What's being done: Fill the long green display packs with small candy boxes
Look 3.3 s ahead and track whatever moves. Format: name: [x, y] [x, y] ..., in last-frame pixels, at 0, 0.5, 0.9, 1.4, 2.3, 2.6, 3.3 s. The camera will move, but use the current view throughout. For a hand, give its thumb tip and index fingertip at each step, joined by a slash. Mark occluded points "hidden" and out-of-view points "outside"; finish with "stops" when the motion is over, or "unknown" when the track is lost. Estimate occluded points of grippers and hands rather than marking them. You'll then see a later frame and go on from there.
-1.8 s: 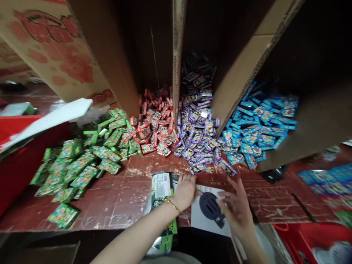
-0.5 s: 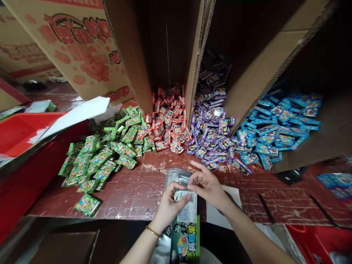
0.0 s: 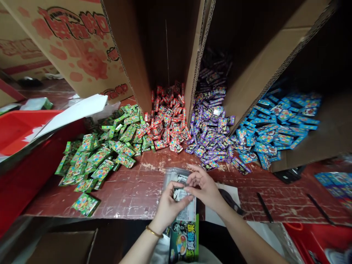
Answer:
long green display pack: [184, 226] [192, 223] [175, 204] [186, 224] [190, 229] stops
left hand: [190, 195]/[183, 188] [188, 216]/[189, 199] [172, 189]/[167, 183] [185, 208]/[178, 193] [187, 196]/[187, 192] [189, 193]/[191, 195] [187, 188]/[192, 194]
right hand: [188, 189]/[189, 167] [198, 187]/[196, 164] [202, 206]/[213, 175] [190, 200]/[193, 177] [200, 194]/[202, 174] [204, 191]/[206, 175] [206, 191]/[206, 177]

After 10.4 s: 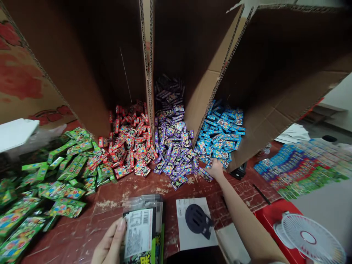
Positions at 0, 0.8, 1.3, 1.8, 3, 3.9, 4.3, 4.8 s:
long green display pack: hidden outside outside outside outside [125, 256] outside outside
small blue candy box: [210, 163] [181, 179] [152, 209] [152, 209] [154, 208] hidden hidden hidden
small purple candy box: hidden hidden hidden hidden hidden [170, 169] [164, 185] [136, 199]
right hand: [203, 168]/[210, 160] [181, 181]/[185, 164] [152, 207]/[150, 197] [153, 206]/[153, 196] [153, 208]/[154, 202] [175, 166]/[176, 159] [164, 189]/[166, 188] [144, 198]/[143, 189]

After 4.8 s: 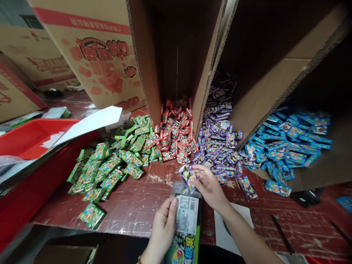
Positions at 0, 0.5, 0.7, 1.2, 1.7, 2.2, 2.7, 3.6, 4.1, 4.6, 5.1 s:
long green display pack: [185, 233] [183, 230] [176, 228] [165, 226] [167, 234] [153, 237] [144, 244] [178, 240] [183, 242] [181, 243] [181, 251]
small purple candy box: [188, 177] [184, 192] hidden hidden hidden hidden hidden hidden hidden hidden hidden
small red candy box: hidden hidden hidden [172, 166] [168, 190] [143, 196] hidden hidden hidden hidden hidden
small green candy box: hidden hidden hidden hidden hidden hidden [142, 172] [178, 185] [189, 172] [181, 195] [183, 218]
left hand: [176, 200]/[182, 199] [175, 202]/[182, 202] [168, 200]/[175, 199] [155, 201]/[163, 200] [160, 204]/[168, 203] [142, 209]/[152, 209] [130, 217]/[140, 212] [167, 207]/[173, 207] [172, 208]/[178, 206] [171, 209]/[177, 207] [177, 228]/[177, 216]
right hand: [195, 179]/[194, 171] [189, 193]/[184, 189] [179, 187]/[178, 191] [173, 159]/[169, 152] [166, 185]/[163, 183] [149, 199]/[151, 198] [145, 168]/[151, 168] [177, 187]/[179, 177] [179, 170]/[185, 171] [185, 199]/[180, 191] [186, 228]/[181, 215]

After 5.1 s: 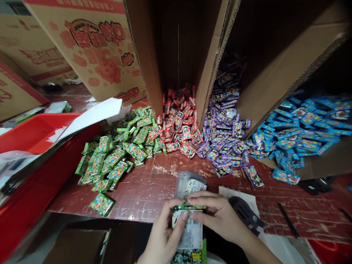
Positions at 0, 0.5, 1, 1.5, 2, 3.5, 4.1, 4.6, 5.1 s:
long green display pack: [189, 238] [188, 238] [187, 237] [203, 232] [225, 227] [227, 256] [231, 242] outside outside
left hand: [184, 217]/[184, 205] [180, 205]/[185, 203] [179, 199]/[179, 197] [208, 199]/[205, 195] [235, 201]/[233, 199] [246, 222]/[233, 205] [171, 252]/[198, 209] outside/[192, 238] [189, 261]/[191, 255]
right hand: [193, 217]/[187, 205] [196, 204]/[194, 200] [191, 198]/[189, 196] [234, 190]/[229, 184] [243, 189]/[243, 191] [240, 212]/[237, 185] [258, 209]/[260, 183] outside/[249, 224] [215, 246]/[223, 223]

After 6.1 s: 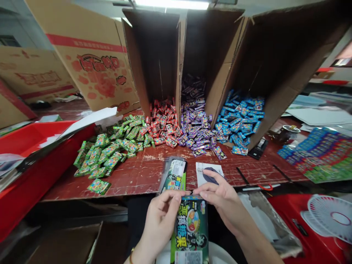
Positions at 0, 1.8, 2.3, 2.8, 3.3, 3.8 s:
long green display pack: [175, 178] [175, 178] [175, 178] [175, 178] [173, 171] [164, 167]

